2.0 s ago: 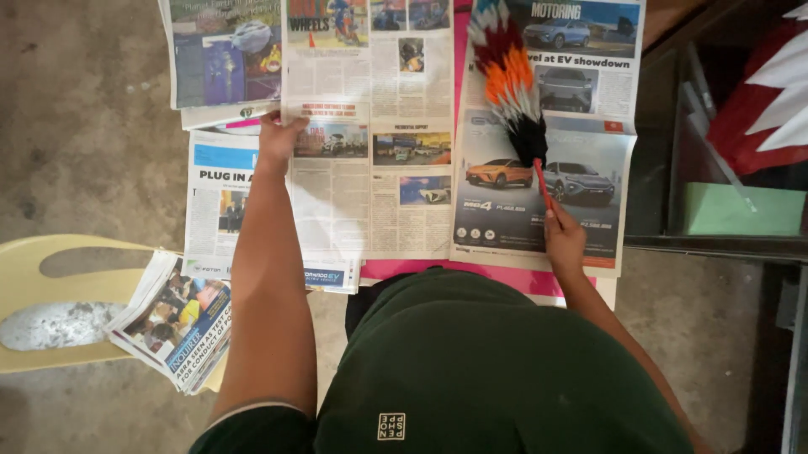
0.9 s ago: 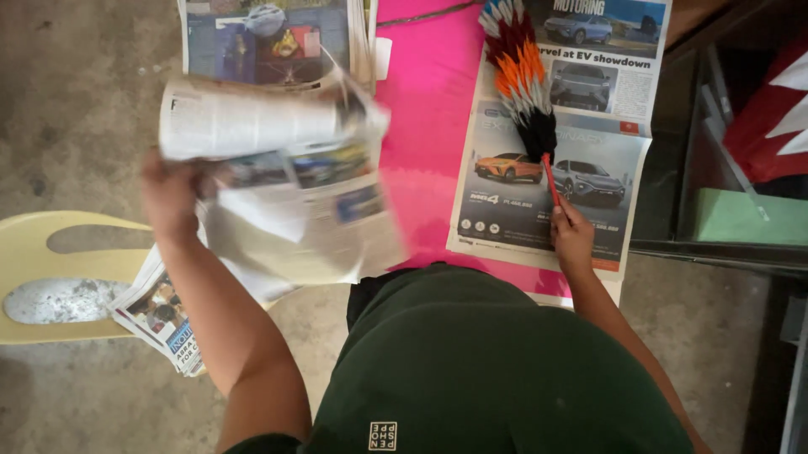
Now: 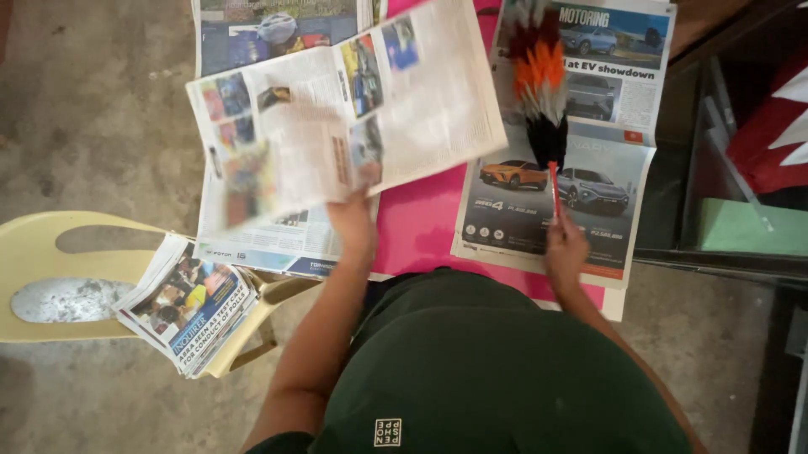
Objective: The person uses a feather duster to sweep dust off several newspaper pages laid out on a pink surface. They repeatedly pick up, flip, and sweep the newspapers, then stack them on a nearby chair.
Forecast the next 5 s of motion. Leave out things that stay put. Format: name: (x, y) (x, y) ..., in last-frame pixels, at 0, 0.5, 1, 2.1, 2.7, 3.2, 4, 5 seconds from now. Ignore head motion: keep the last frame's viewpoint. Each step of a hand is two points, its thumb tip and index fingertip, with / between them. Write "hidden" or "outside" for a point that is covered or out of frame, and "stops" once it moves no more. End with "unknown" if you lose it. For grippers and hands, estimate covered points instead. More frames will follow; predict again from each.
multicolored feather duster: (544, 107) (455, 138) hidden (527, 107) (536, 140) (586, 175) (598, 132) (611, 85)
Motoring newspaper section headlined 'Presidential Support': (347, 116) (362, 133) (449, 109) (284, 194) (329, 185) stops
Motoring newspaper section headlined 'Super Marvel at EV showdown': (568, 131) (568, 131) (568, 131) (568, 131) (568, 131) (568, 131) (559, 128) (535, 136)
left hand: (365, 182)/(344, 165) (309, 199)/(306, 190) (451, 210)/(448, 153) (299, 253)/(258, 233) (472, 256)/(491, 225) (468, 253)/(481, 218) (465, 253)/(479, 219) (542, 220)/(556, 190)
right hand: (556, 221)/(562, 202) (519, 227)/(518, 208) (514, 229)/(515, 213) (546, 215)/(545, 203) (593, 245)/(590, 233) (611, 281)/(620, 260) (560, 246)/(576, 245) (532, 233)/(568, 245)

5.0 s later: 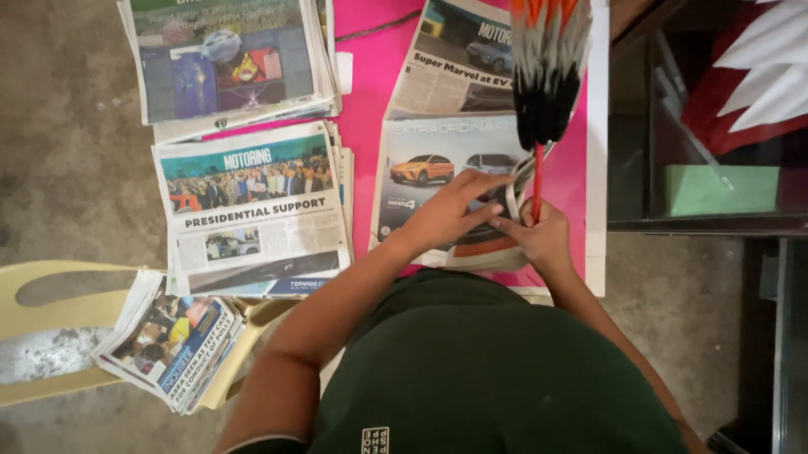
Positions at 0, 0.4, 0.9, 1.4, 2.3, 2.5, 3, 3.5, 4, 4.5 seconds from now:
multicolored feather duster: (548, 66) (513, 78) (547, 53) (555, 56) (680, 51) (633, 57) (656, 88) (650, 93) (665, 89) (574, 103)
Motoring newspaper section headlined 'Super Marvel at EV showdown': (470, 129) (463, 133) (461, 126) (457, 126) (436, 119) (425, 118) (436, 172) (421, 158) (411, 159) (393, 135)
Lifestyle newspaper section: hidden hidden hidden hidden hidden hidden (536, 85) (536, 85) (536, 85) (511, 86)
left hand: (497, 209)/(507, 177) (496, 193)/(491, 169) (482, 207)/(468, 181) (484, 212)/(472, 175) (256, 106)/(256, 122) (253, 158)/(248, 170) (254, 174)/(245, 178) (251, 125)/(230, 114) (345, 102)/(289, 79) (391, 73)/(349, 26)
right hand: (496, 221)/(531, 228) (484, 226)/(515, 235) (484, 213)/(510, 180) (493, 209)/(523, 218) (605, 183)/(616, 195) (610, 186)/(614, 193) (580, 218)/(595, 223) (585, 219)/(597, 227) (581, 210)/(583, 202) (535, 233)/(558, 238)

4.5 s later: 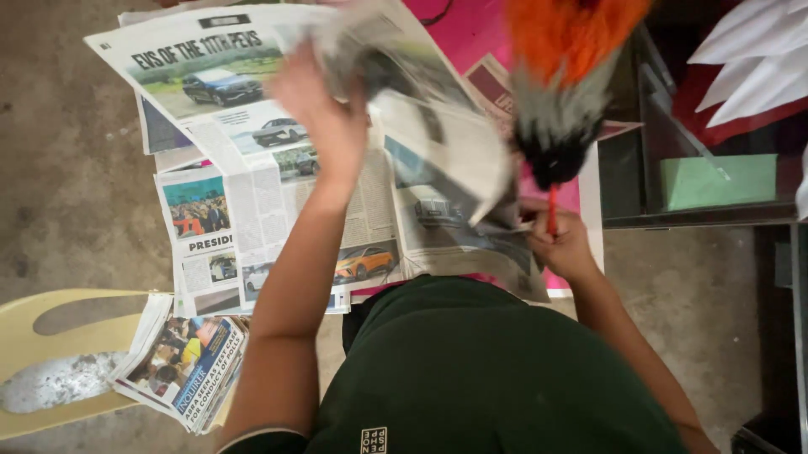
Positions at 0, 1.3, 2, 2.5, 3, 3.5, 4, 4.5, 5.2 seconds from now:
multicolored feather duster: (562, 107) (574, 21) (542, 81) (616, 80) (558, 148) (594, 126) (582, 102) (492, 106) (364, 177)
Motoring newspaper section headlined 'Super Marvel at EV showdown': (379, 151) (374, 133) (384, 133) (396, 136) (396, 136) (396, 136) (396, 136) (394, 141) (338, 134)
Lifestyle newspaper section: (499, 95) (535, 130) (492, 137) (434, 146) stops
left hand: (379, 89)/(336, 47) (463, 181)/(422, 124) (444, 232)/(441, 179) (419, 241)/(417, 209) (422, 256)/(422, 211) (426, 268)/(424, 210) (428, 267)/(425, 211) (466, 205)/(458, 171) (282, 207)/(266, 197)
right hand: (531, 237)/(554, 241) (548, 141)/(567, 148) (554, 201)/(549, 198) (607, 188)/(612, 179) (595, 254)/(603, 237) (594, 229)/(599, 230) (559, 225)/(570, 227) (480, 231)/(488, 220) (472, 234)/(453, 208)

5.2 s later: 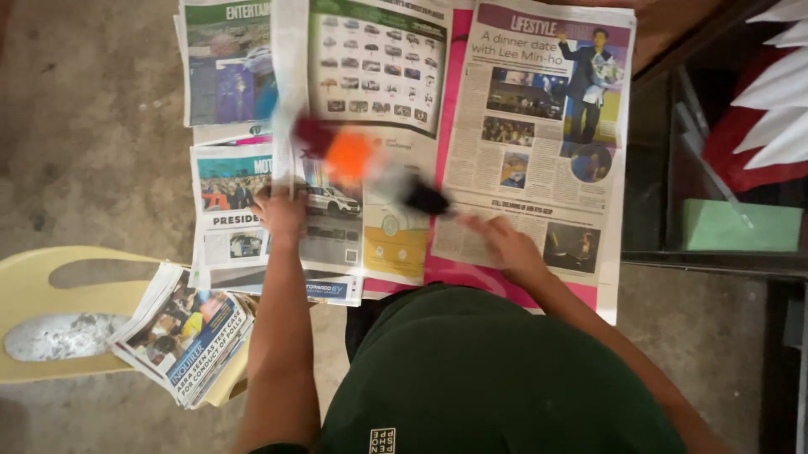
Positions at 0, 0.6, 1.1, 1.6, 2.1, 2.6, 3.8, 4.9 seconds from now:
multicolored feather duster: (389, 177) (377, 143) (432, 172) (459, 142) (403, 118) (495, 97) (418, 145) (506, 122)
Motoring newspaper section headlined 'Super Marvel at EV showdown': (366, 132) (362, 148) (358, 144) (355, 138) (350, 143) (362, 141) (324, 188) (286, 229)
left hand: (302, 197)/(287, 186) (295, 199)/(282, 194) (284, 190)/(268, 186) (283, 186)/(261, 179) (295, 174)/(258, 149) (304, 128)/(299, 111) (384, 259)/(380, 247) (235, 274)/(209, 277)
right hand: (490, 244)/(474, 217) (483, 201)/(461, 177) (530, 236)/(515, 211) (524, 245)/(515, 216) (496, 194)/(484, 168) (532, 199)/(534, 184) (486, 227)/(480, 217) (521, 230)/(534, 206)

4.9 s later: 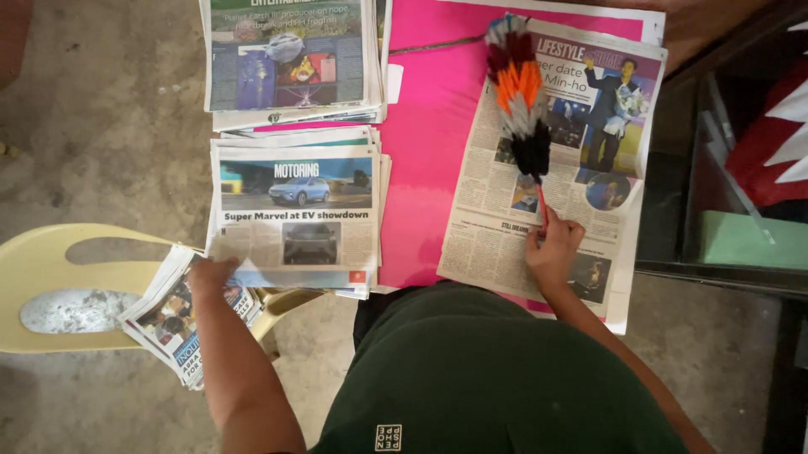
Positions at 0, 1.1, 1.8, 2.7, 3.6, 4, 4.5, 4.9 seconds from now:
multicolored feather duster: (524, 119) (531, 156) (582, 180) (608, 123) (746, 86) (685, 49) outside (668, 115)
Motoring newspaper section headlined 'Super Marvel at EV showdown': (294, 217) (244, 206) stops
Lifestyle newspaper section: (558, 166) (558, 166) (558, 166) (558, 166) (533, 176) (540, 186) (499, 116) (467, 149)
left hand: (241, 260)/(215, 262) (458, 284)/(476, 244) (461, 249)/(477, 220) (459, 276)/(477, 223) (525, 248)/(533, 214) (531, 229)/(541, 195) (280, 120)/(283, 121) (300, 190)/(290, 170)
right hand: (533, 229)/(548, 206) (604, 256)/(601, 254) (630, 276)/(632, 270) (581, 234)/(585, 242) (552, 227)/(583, 249) (539, 222)/(555, 227) (644, 203)/(663, 230) (609, 216)/(624, 229)

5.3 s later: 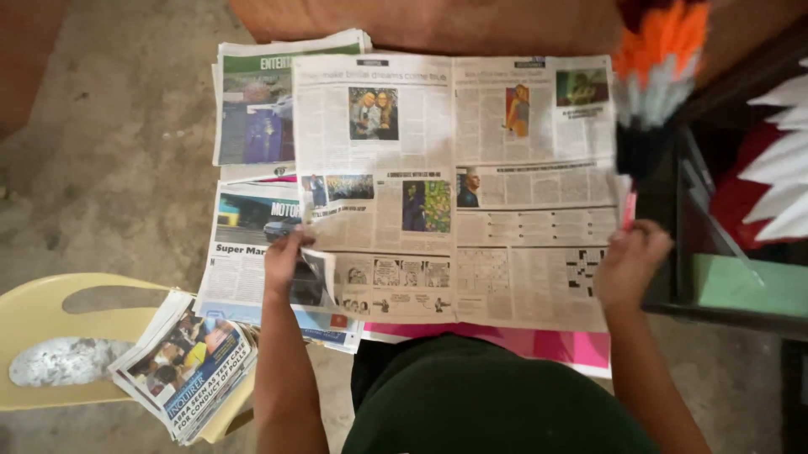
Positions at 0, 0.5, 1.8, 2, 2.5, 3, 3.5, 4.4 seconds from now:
multicolored feather duster: (651, 107) (454, 216) (426, 224) (492, 226) (477, 159) (473, 223) (605, 202) hidden
Lifestyle newspaper section: (454, 189) (464, 185) (465, 192) (464, 190) (458, 191) (451, 187) (453, 187) (483, 202)
left hand: (297, 231)/(307, 237) (315, 236)/(297, 223) (320, 226)/(308, 225) (319, 227)/(309, 227) (316, 226)/(312, 218) (308, 221)/(303, 230) (314, 209)/(311, 207) (417, 199)/(406, 175)
right hand: (619, 233)/(617, 236) (538, 280)/(524, 254) (518, 304)/(508, 280) (570, 310)/(572, 297) (557, 242)/(551, 217) (559, 313)/(554, 307) (611, 318)/(617, 293) (537, 315)/(536, 307)

